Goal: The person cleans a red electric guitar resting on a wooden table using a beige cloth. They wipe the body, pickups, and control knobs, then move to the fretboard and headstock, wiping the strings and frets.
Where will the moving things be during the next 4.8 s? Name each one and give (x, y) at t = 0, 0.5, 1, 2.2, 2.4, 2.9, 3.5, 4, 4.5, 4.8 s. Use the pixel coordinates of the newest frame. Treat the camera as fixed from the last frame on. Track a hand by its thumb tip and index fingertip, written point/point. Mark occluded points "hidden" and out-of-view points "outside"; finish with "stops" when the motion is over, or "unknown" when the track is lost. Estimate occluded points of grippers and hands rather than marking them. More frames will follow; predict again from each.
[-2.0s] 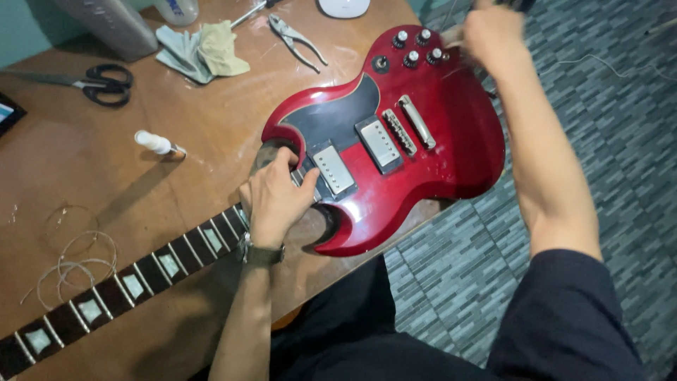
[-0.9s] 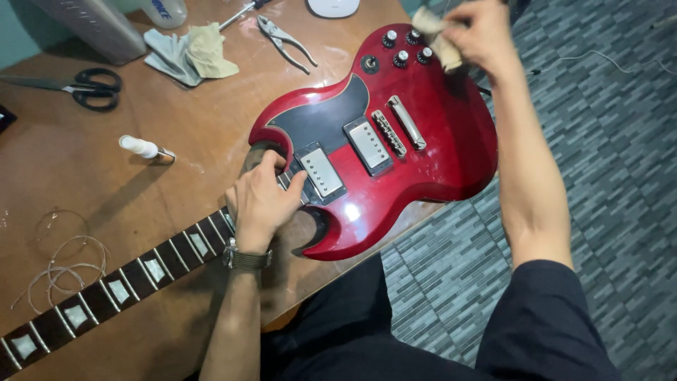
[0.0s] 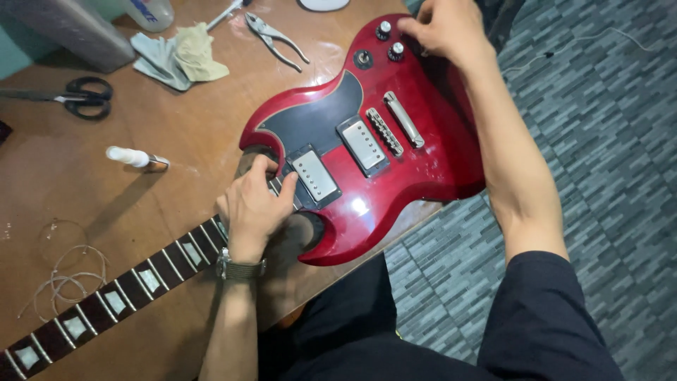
red electric guitar: (313, 176) (317, 173) (317, 172) (319, 174) (318, 172) (319, 173) (313, 172) (312, 166) (308, 182) (342, 184)
large beige cloth: (425, 19) (443, 69) (446, 73) (437, 59) (442, 60) (451, 144) (529, 51) (493, 134) (409, 195) (313, 174)
left hand: (292, 176)/(275, 173) (293, 175)/(277, 175) (291, 174)/(275, 174) (290, 174)/(274, 176) (290, 174)/(275, 175) (292, 174)/(277, 171) (291, 172)/(275, 168) (288, 160)/(274, 169) (207, 234)/(200, 227) (71, 354)/(91, 329)
right hand: (404, 20)/(422, 34) (423, 50)/(433, 43) (420, 46)/(433, 43) (391, 30)/(400, 30) (406, 29)/(417, 31) (467, 147)/(448, 140) (520, 78)/(509, 51) (514, 146)/(508, 124) (414, 242)/(405, 198) (331, 207)/(317, 182)

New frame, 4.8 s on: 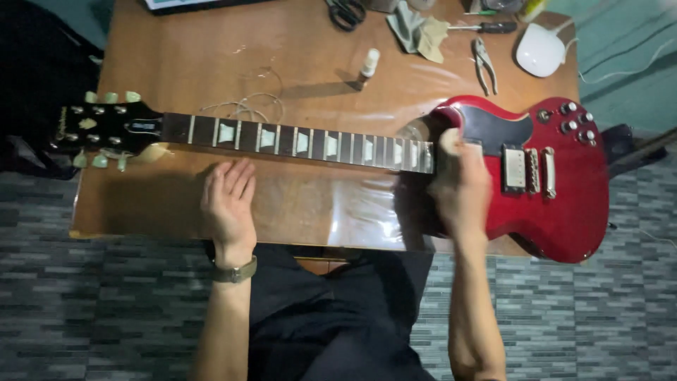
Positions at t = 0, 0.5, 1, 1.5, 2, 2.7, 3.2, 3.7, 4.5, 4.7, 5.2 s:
red electric guitar: (472, 161) (447, 146) (442, 142) (441, 162) (412, 162) (412, 161) (414, 158) (417, 158) (417, 158) (417, 158) (400, 162)
large beige cloth: (452, 143) (394, 132) (408, 159) (257, 138) (188, 143) (226, 137) (271, 161) (273, 162) (301, 151) (255, 137) (198, 146)
left hand: (220, 170)/(233, 163) (233, 157)/(241, 129) (215, 147)/(249, 129) (167, 184)/(210, 146) (125, 196)/(177, 151) (149, 199)/(199, 152) (159, 168)/(205, 139) (185, 182)/(225, 170) (295, 134)/(282, 96) (154, 171)/(143, 164) (76, 188)/(114, 163)
right hand: (444, 178)/(455, 149) (390, 163)/(389, 136) (397, 194)/(403, 152) (252, 154)/(238, 131) (166, 190)/(141, 139) (236, 169)/(209, 145) (254, 191)/(228, 153) (284, 157)/(275, 124) (305, 166)/(303, 137) (244, 173)/(248, 127) (178, 193)/(191, 142)

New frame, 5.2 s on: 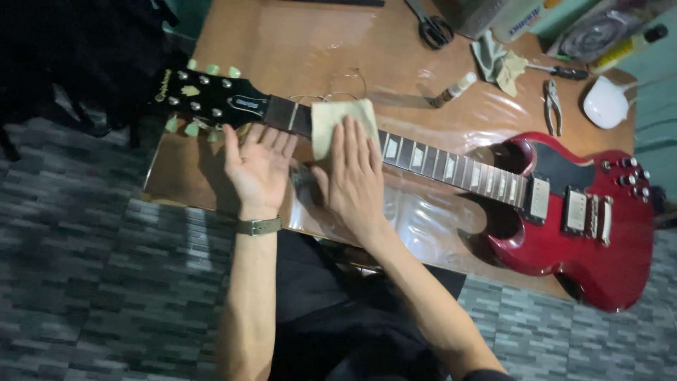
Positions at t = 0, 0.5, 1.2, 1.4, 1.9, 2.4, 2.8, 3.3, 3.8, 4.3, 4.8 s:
red electric guitar: (538, 199) (535, 203) (542, 203) (545, 207) (541, 197) (555, 203) (557, 202) (561, 197) (544, 201) stops
large beige cloth: (342, 125) (325, 111) (286, 106) (298, 122) (327, 110) (393, 144) (427, 158) (465, 162) (496, 172) (500, 164) (455, 150)
left hand: (223, 125)/(262, 115) (214, 135)/(267, 115) (227, 140)/(226, 137) (233, 129)/(264, 119) (266, 110)/(275, 122) (260, 105)/(261, 114) (257, 104)/(256, 116) (254, 106)/(259, 113) (379, 156)/(381, 154) (375, 154)/(376, 155) (380, 150)/(385, 152)
right hand: (307, 160)/(335, 119) (276, 148)/(317, 106) (220, 150)/(274, 102) (234, 138)/(284, 94) (282, 160)/(322, 118) (387, 147)/(414, 126) (411, 173)/(446, 149) (453, 189)/(481, 162) (492, 192)/(513, 170) (494, 187)/(513, 168) (433, 172)/(463, 149)

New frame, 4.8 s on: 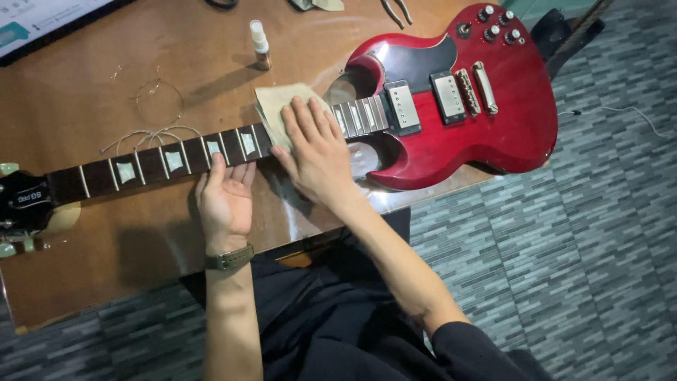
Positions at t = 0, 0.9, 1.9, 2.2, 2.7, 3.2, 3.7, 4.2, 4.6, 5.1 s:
red electric guitar: (403, 107) (399, 107) (383, 113) (390, 107) (394, 104) (397, 110) (400, 116) (402, 118) (400, 124) (395, 125)
large beige cloth: (286, 112) (329, 91) (313, 45) stops
light blue-grey cloth: (301, 4) (301, 4) outside outside (379, 108) (374, 111) (356, 112) (327, 114) (303, 125) (284, 114)
left hand: (215, 155)/(222, 154) (218, 158)/(225, 160) (219, 160)/(217, 171) (223, 156)/(227, 162) (223, 157)/(231, 155) (220, 156)/(230, 157) (219, 150)/(224, 150) (219, 151)/(224, 148) (219, 153)/(224, 149) (189, 174)/(175, 181)
right hand: (275, 148)/(287, 109) (324, 126)/(330, 100) outside outside (395, 143)/(379, 125) (368, 128)/(367, 126) (357, 143)/(341, 127) (327, 130)/(315, 126) (298, 137)/(288, 134) (282, 129)/(270, 124)

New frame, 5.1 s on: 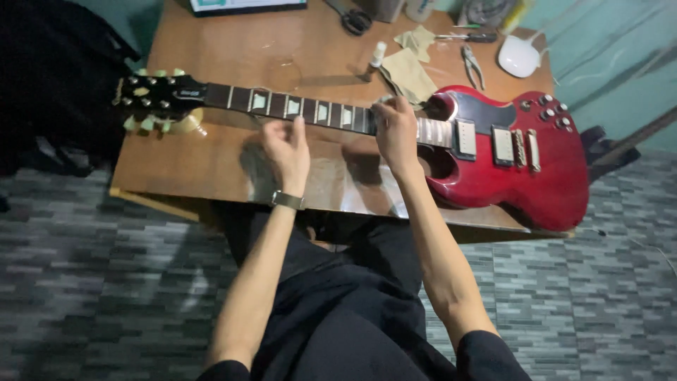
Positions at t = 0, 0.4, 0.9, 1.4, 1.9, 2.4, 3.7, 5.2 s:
red electric guitar: (465, 139) (460, 136) (455, 139) (448, 138) (450, 146) (452, 143) stops
light blue-grey cloth: (383, 105) (340, 92) (301, 88) (230, 89) hidden hidden hidden (231, 89)
left hand: (300, 118)/(284, 121) (260, 107)/(234, 76) (252, 111)/(233, 78) (182, 93)/(216, 105) (202, 83)/(214, 85) (200, 86)/(217, 89) (200, 87)/(214, 92) (199, 84)/(214, 94)
right hand: (377, 114)/(370, 107) (335, 105)/(328, 98) (302, 104)/(290, 96) (230, 101)/(219, 94) (203, 89)/(194, 86) (236, 85)/(226, 79) (210, 93)/(210, 91) (237, 97)/(234, 96)

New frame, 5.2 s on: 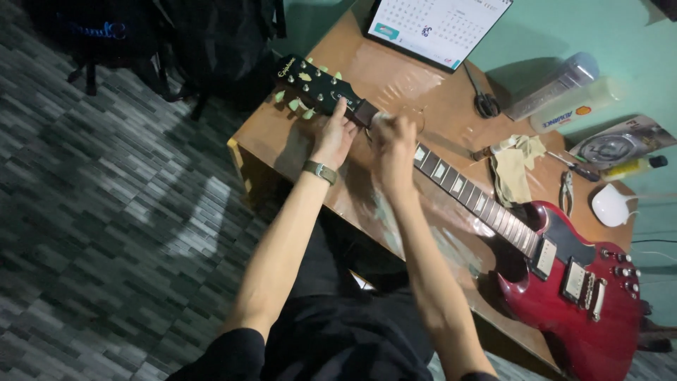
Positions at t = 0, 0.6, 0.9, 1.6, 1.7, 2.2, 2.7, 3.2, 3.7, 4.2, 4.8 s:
red electric guitar: (545, 257) (548, 261) (548, 255) (549, 257) (548, 254) (548, 247) (550, 254) (555, 254) (553, 254) (557, 253) (560, 249)
light blue-grey cloth: (380, 120) (406, 128) (419, 132) (403, 121) (401, 118) (413, 133) (412, 135) (412, 136) (390, 131) (442, 152) (424, 156)
left hand: (346, 98)/(344, 108) (342, 101)/(342, 107) (345, 95)/(347, 102) (344, 99)/(345, 107) (343, 97)/(345, 106) (344, 97)/(347, 107) (341, 98)/(346, 107) (374, 115)/(391, 118) (352, 124)/(388, 126) (398, 128)/(409, 132) (415, 133)/(421, 135)
right hand: (381, 128)/(378, 126) (381, 115)/(380, 113) (412, 136)/(411, 135) (403, 127)/(400, 122) (398, 129)/(394, 127) (408, 146)/(404, 145) (420, 139)/(413, 133) (413, 157)/(404, 143) (381, 147)/(382, 138) (436, 164)/(440, 153) (411, 175)/(429, 150)

